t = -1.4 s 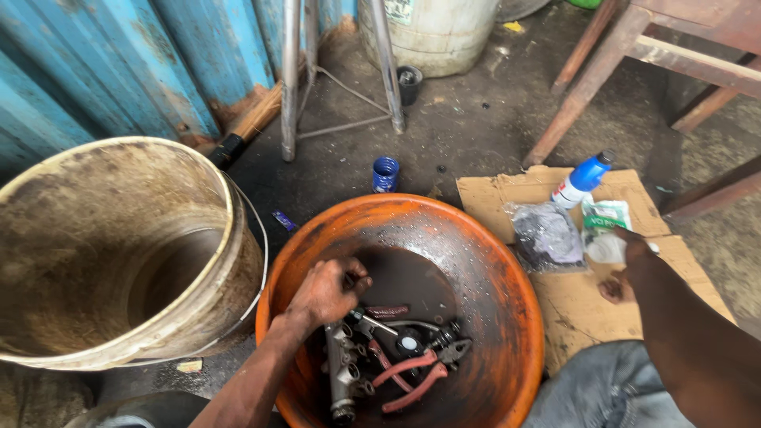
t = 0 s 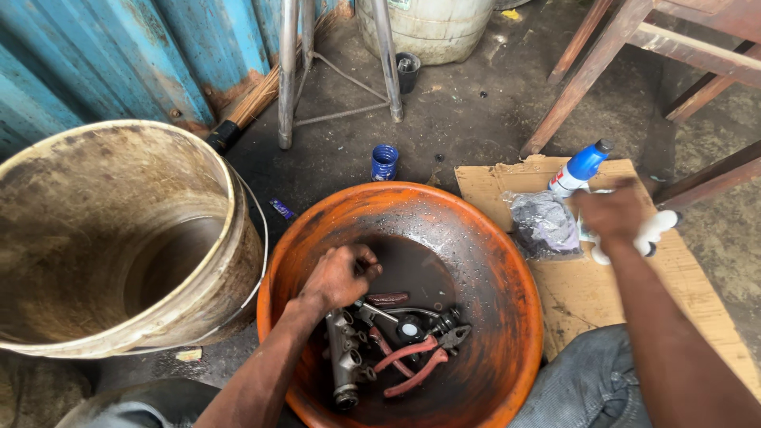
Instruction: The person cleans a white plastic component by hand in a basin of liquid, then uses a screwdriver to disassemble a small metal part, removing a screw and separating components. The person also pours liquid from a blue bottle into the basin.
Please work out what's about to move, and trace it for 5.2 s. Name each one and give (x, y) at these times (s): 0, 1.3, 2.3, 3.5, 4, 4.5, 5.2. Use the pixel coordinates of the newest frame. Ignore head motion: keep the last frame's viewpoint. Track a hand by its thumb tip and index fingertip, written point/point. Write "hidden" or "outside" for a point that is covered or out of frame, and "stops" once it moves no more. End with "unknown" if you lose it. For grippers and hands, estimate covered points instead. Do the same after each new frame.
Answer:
green-handled screwdriver: (371, 308) (371, 293) (404, 278) (371, 287) (374, 249) stops
small metal piston with black seals: (442, 323) (442, 323) (442, 323) (442, 323) (450, 305) (377, 279) (392, 282)
reddish-brown piece of sandpaper: (388, 298) (410, 284) (427, 279) hidden (427, 260) (411, 262) hidden
left hand: (374, 273)/(375, 269) (351, 291)/(364, 276) (352, 298)/(370, 276) (375, 316)/(384, 283) (462, 323)/(452, 297) (382, 295)/(385, 266) (397, 292)/(408, 276)
right hand: (575, 195)/(610, 189) (425, 293)/(426, 281) (433, 291)/(425, 273) (429, 291)/(428, 275) (433, 270)/(430, 258) (410, 264)/(409, 255) (403, 255)/(404, 258)

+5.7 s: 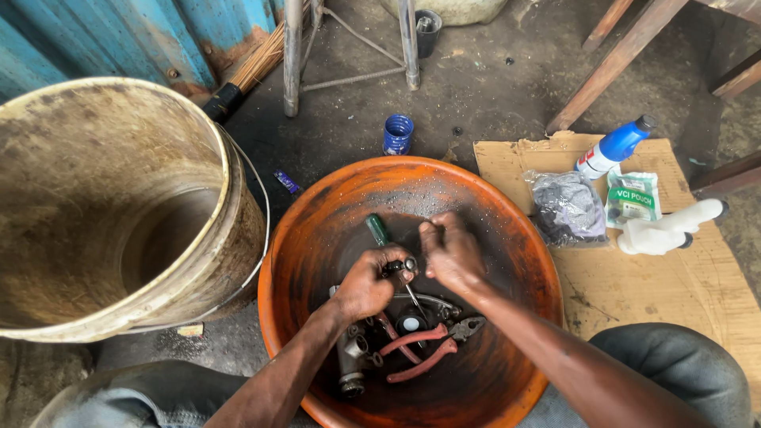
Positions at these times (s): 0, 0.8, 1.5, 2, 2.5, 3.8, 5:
left hand: (410, 278)/(416, 276) (395, 281)/(410, 264) (403, 280)/(408, 275) (411, 276)/(408, 268) (419, 290)/(418, 270) (391, 283)/(387, 265) (402, 287)/(394, 266)
right hand: (421, 226)/(426, 231) (411, 260)/(411, 257) (413, 258)/(408, 254) (413, 254)/(413, 248) (411, 261)/(407, 260) (408, 263)/(404, 256) (428, 265)/(403, 269)

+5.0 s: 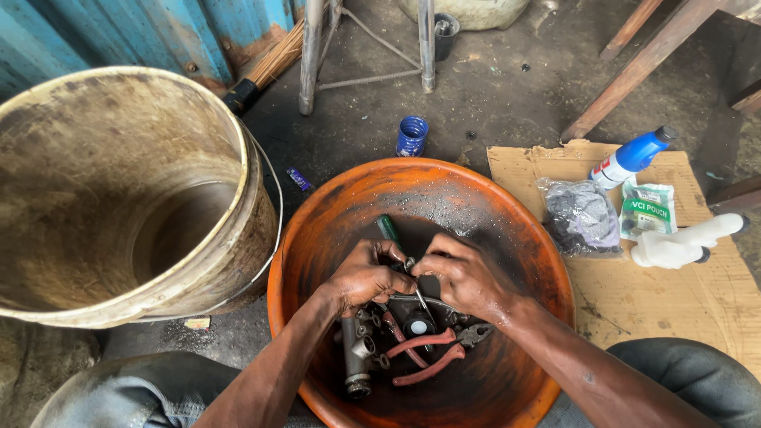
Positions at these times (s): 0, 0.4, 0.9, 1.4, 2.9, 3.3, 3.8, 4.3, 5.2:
left hand: (411, 287)/(402, 266) (413, 270)/(404, 262) (415, 278)/(418, 271) (422, 283)/(418, 270) (418, 288)/(412, 273) (420, 285)/(415, 275) (416, 283)/(408, 273) (424, 286)/(422, 273) (420, 273)/(427, 258)
right hand: (437, 266)/(413, 269) (446, 257)/(440, 248) (434, 255)/(420, 246) (436, 255)/(410, 263) (429, 260)/(407, 263) (434, 261)/(409, 265) (443, 256)/(424, 250) (430, 262)/(409, 268) (455, 274)/(438, 265)

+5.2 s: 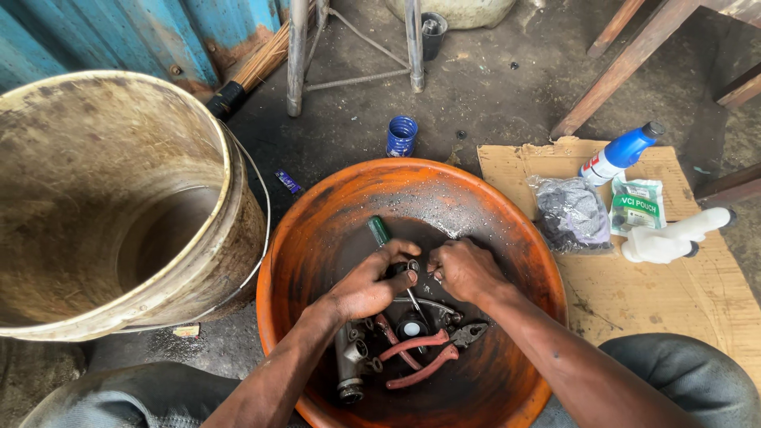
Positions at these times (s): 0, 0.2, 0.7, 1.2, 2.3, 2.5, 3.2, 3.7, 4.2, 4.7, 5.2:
left hand: (413, 276)/(420, 260) (407, 269)/(415, 263) (416, 287)/(415, 262) (416, 288)/(416, 273) (417, 285)/(414, 282) (415, 282)/(416, 281) (416, 284)/(416, 285) (417, 288)/(413, 280) (416, 290)/(412, 281) (416, 291)/(414, 284) (413, 290)/(410, 278)
right hand: (449, 275)/(431, 266) (439, 255)/(424, 247) (425, 249)/(409, 251) (431, 257)/(404, 270) (426, 254)/(402, 263) (423, 254)/(399, 261) (447, 271)/(429, 254) (435, 252)/(406, 257) (430, 257)/(402, 265) stops

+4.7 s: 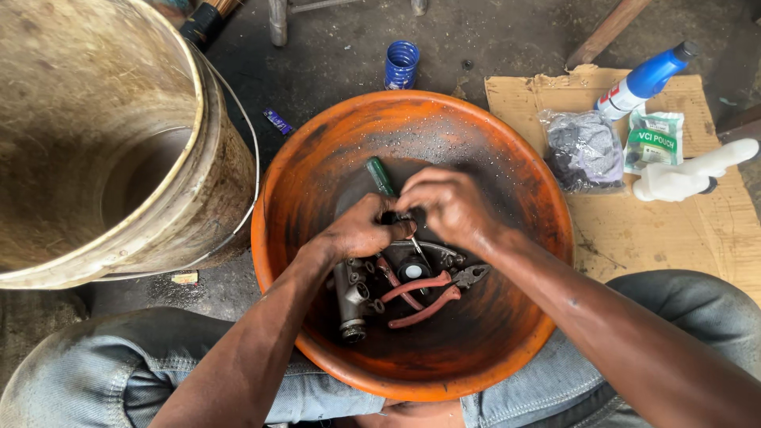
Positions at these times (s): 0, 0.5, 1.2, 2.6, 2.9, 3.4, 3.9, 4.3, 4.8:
left hand: (414, 234)/(412, 228) (412, 233)/(408, 222) (414, 243)/(413, 234) (416, 234)/(403, 231) (416, 237)/(404, 234) (413, 235)/(406, 233) (413, 229)/(407, 228) (407, 221)/(412, 214) (397, 199)/(405, 199)
right hand: (429, 200)/(401, 207) (428, 201)/(401, 206) (427, 209)/(409, 208) (427, 205)/(403, 214) (422, 207)/(398, 218) (422, 206)/(397, 211) (448, 220)/(433, 207) (419, 200)/(411, 189) (415, 199)/(411, 197)

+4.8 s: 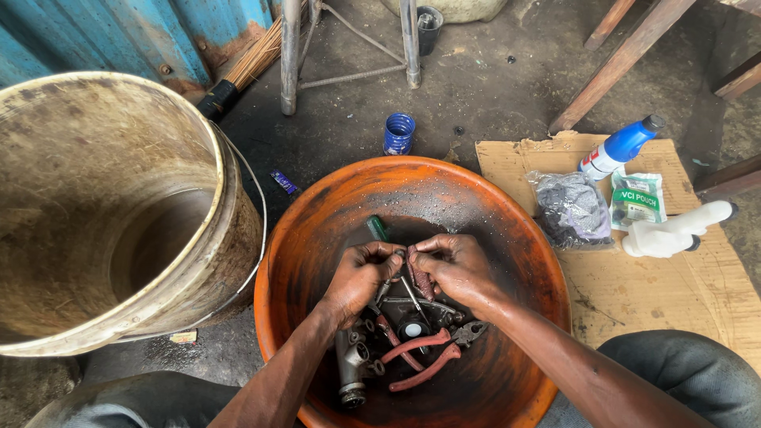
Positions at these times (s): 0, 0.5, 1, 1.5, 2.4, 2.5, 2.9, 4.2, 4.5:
small metal piston with black seals: (391, 272) (393, 272) (396, 264) (395, 268) (395, 279) (397, 284) (396, 289) (392, 288) (387, 293)
reddish-brown piece of sandpaper: (420, 278) (415, 282) (411, 285) (410, 289) (414, 295) (421, 296) hidden hidden hidden
left hand: (400, 257)/(407, 257) (401, 265)/(407, 263) (400, 267)/(403, 259) (389, 276)/(397, 269) (403, 278)/(406, 270) (402, 283)/(404, 278) (406, 277)/(410, 281) (408, 256)/(412, 267) (414, 265)/(413, 287)
right hand: (416, 257)/(412, 255) (412, 263)/(408, 259) (410, 265)/(407, 261) (406, 267)/(404, 259) (414, 271)/(412, 266) (410, 275)/(406, 269) (423, 271)/(409, 268) (421, 263)/(413, 253) (454, 275)/(446, 253)

